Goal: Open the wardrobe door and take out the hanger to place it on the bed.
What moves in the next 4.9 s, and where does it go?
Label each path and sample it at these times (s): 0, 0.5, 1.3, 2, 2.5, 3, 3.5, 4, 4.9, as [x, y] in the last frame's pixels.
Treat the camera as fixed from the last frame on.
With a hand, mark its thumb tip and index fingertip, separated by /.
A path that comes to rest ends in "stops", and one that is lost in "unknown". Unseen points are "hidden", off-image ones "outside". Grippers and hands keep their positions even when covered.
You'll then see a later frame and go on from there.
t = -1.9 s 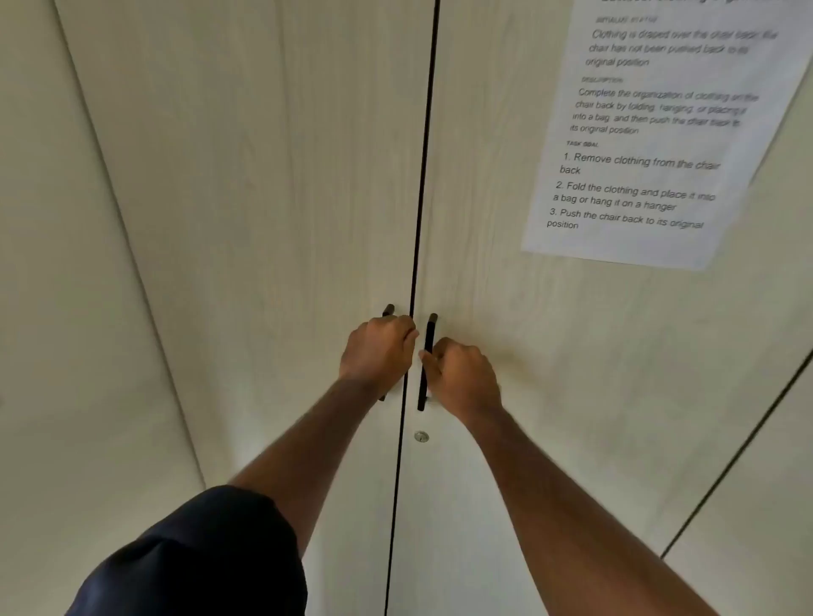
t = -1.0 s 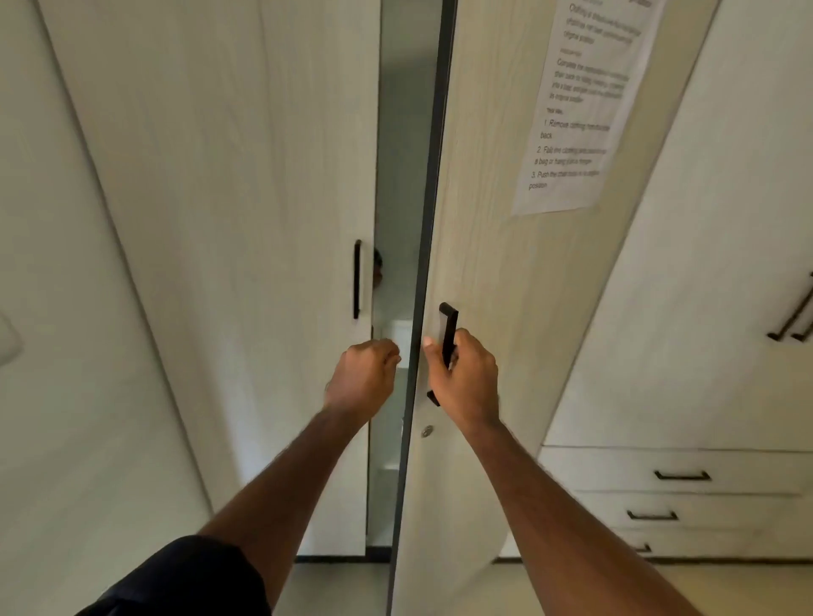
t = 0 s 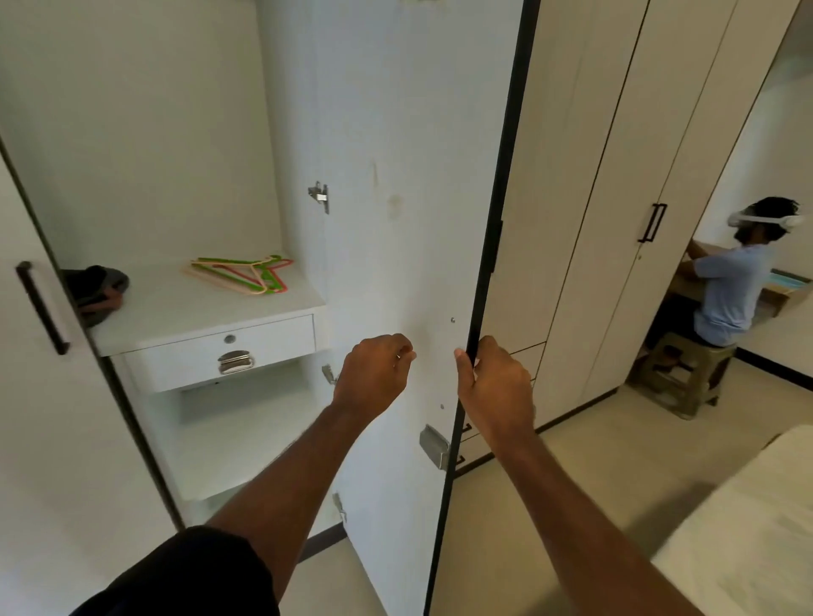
wardrobe door with paper sheet: [406, 279] [253, 275] stops
plain wardrobe door: [57, 432] [57, 432] [57, 432] outside outside outside outside outside outside
left hand: [410, 349]/[408, 351] [435, 335]/[432, 337] [78, 346]/[72, 342] [38, 299]/[22, 287] outside outside outside unknown
right hand: [460, 349]/[474, 352] [493, 361]/[481, 343] [163, 362]/[155, 354] [127, 327]/[118, 321] [72, 342]/[67, 336] outside outside outside [152, 304]/[153, 293]

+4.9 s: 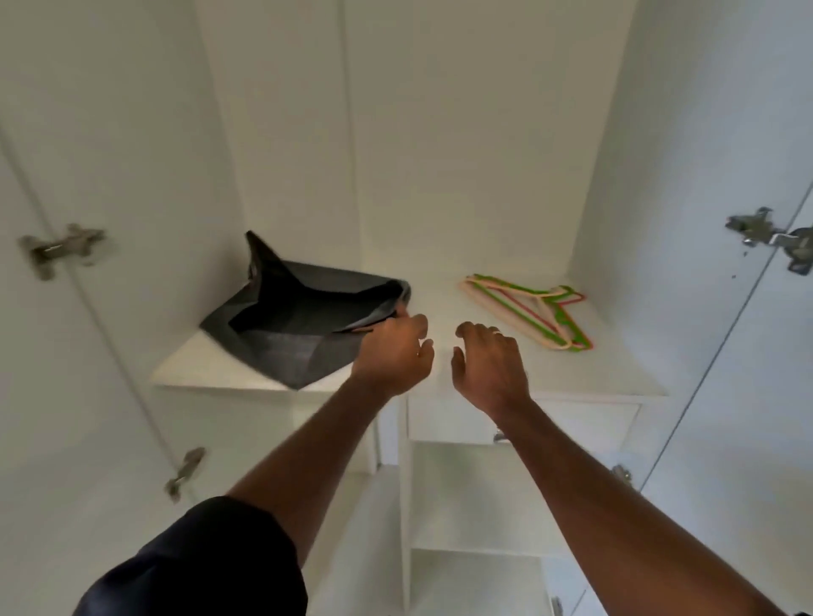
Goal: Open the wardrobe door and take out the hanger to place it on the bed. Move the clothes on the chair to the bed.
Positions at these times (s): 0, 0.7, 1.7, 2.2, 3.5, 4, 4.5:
bunch of green, red and pink hangers: [533, 309] [533, 309] [544, 324] [624, 465] hidden hidden hidden
peach plastic hanger: [521, 314] [521, 314] [538, 323] [609, 472] hidden hidden hidden
left hand: [425, 340]/[421, 332] [522, 295]/[515, 288] [526, 301]/[528, 295] [627, 403]/[614, 413] unknown
right hand: [461, 358]/[463, 343] [558, 306]/[580, 310] [575, 327]/[589, 322] [675, 486]/[691, 491] unknown

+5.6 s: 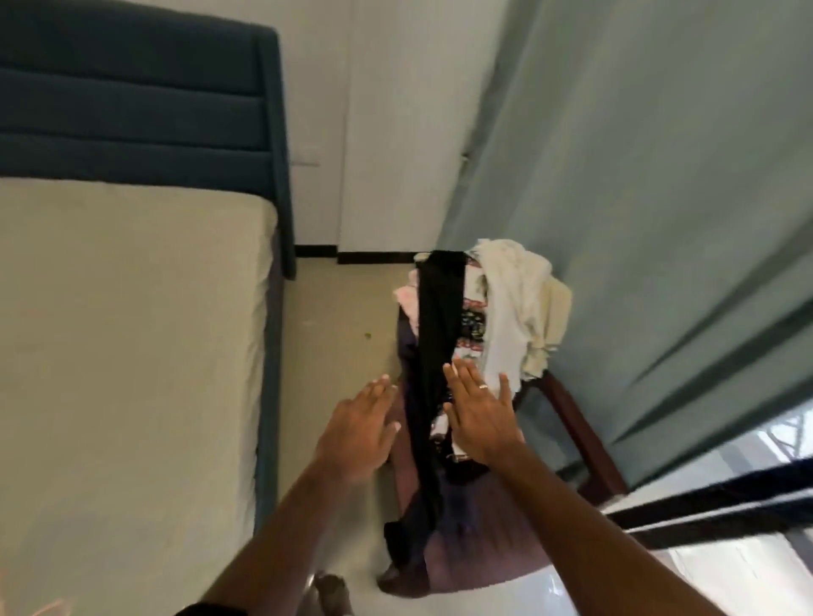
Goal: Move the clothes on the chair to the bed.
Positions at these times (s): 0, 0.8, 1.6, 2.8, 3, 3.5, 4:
pile of mixed clothes: [473, 343] [473, 343] [475, 313] [479, 313] [477, 316] [476, 311] [489, 303]
off-white printed tank top: [546, 320] [546, 320] [548, 299] [537, 286] [538, 290] [534, 288] [554, 298]
left hand: [394, 430]/[390, 405] [462, 302]/[429, 282] [500, 293]/[464, 281] [482, 282]/[459, 278] [475, 289]/[440, 291] [496, 293]/[454, 286] [504, 279]/[473, 261]
right hand: [450, 401]/[452, 368] [556, 303]/[548, 280] [497, 294]/[503, 275] [497, 300]/[502, 280] [502, 313]/[505, 284] [491, 303]/[498, 281] [498, 284]/[503, 264]

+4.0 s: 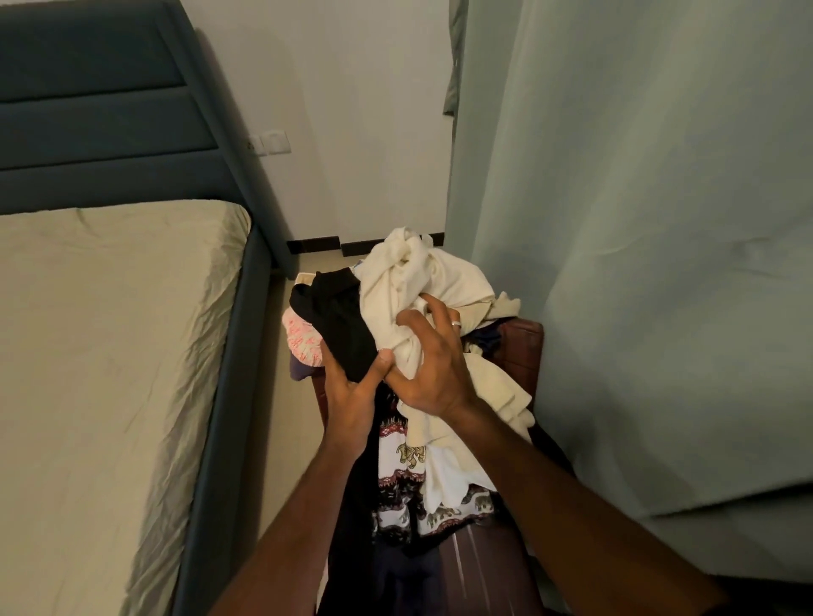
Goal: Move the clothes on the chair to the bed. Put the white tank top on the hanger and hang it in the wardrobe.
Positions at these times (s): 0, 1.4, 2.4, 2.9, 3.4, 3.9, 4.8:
pile of mixed clothes: [400, 368] [394, 356] [27, 376] outside outside outside outside
off-white printed tank top: [476, 381] [444, 375] [65, 380] outside outside outside outside
left hand: [389, 351]/[348, 317] [408, 367]/[356, 326] [19, 366]/outside outside outside [52, 409]/[20, 385] [25, 363]/outside
right hand: [383, 357]/[396, 320] [388, 359]/[438, 317] [19, 353]/[93, 281] outside outside [57, 405]/[46, 361] [32, 356]/[11, 322]

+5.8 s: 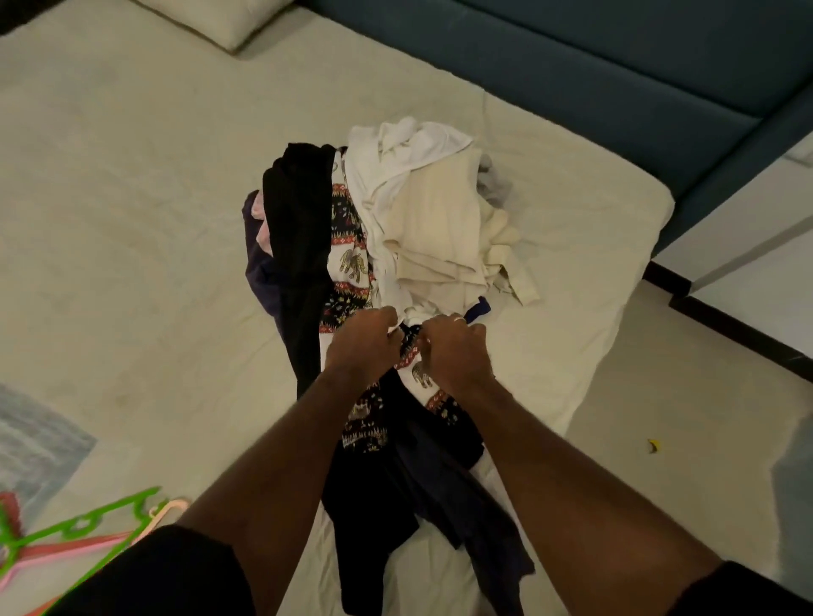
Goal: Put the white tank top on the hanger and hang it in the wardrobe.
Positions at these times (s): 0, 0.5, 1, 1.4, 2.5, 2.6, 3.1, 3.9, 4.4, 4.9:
peach plastic hanger: [165, 513] [165, 513] [165, 513] [165, 513] [165, 513] [165, 513] [165, 513] [165, 513] [165, 513] outside
pile of mixed clothes: [375, 305] [385, 280] stops
off-white printed tank top: [438, 222] [437, 213] [443, 292] [513, 370] [536, 395] [478, 434] outside hidden outside outside
left hand: [398, 329]/[390, 327] [408, 290]/[400, 285] [433, 331]/[439, 315] [453, 408]/[456, 400] unknown
right hand: [428, 340]/[429, 338] [443, 279]/[440, 267] [466, 362]/[460, 363] [447, 390]/[466, 338] [512, 376]/[495, 332] [499, 391]/[493, 361] [342, 508]/[333, 541] outside outside [93, 586]/[89, 588]

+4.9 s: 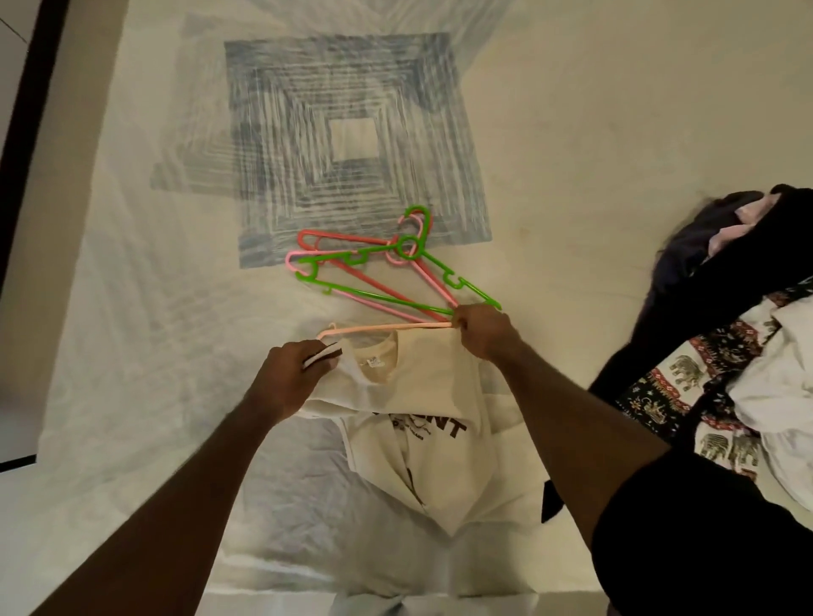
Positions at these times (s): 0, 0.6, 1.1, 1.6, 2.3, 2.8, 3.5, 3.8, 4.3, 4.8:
peach plastic hanger: [391, 329] [424, 335] [513, 258] [425, 302] [425, 393] [512, 241] [412, 82] [279, 46] [217, 215] [341, 235]
off-white printed tank top: [413, 419] [388, 430] [426, 451] [429, 541] [448, 579] [352, 554] outside outside [117, 591] [217, 570]
left hand: [335, 359]/[336, 369] [305, 378]/[294, 398] [338, 406]/[309, 425] [376, 388]/[370, 341] [379, 433]/[395, 408] [232, 428]/[223, 415] outside/[48, 451] outside outside outside
right hand: [465, 330]/[453, 325] [428, 329]/[426, 322] [552, 259]/[538, 254] [471, 326]/[462, 326] [354, 452]/[341, 374] [623, 249]/[620, 265] [532, 126]/[533, 154] [432, 73]/[431, 112] [300, 190]/[291, 224] [473, 142]/[469, 237]

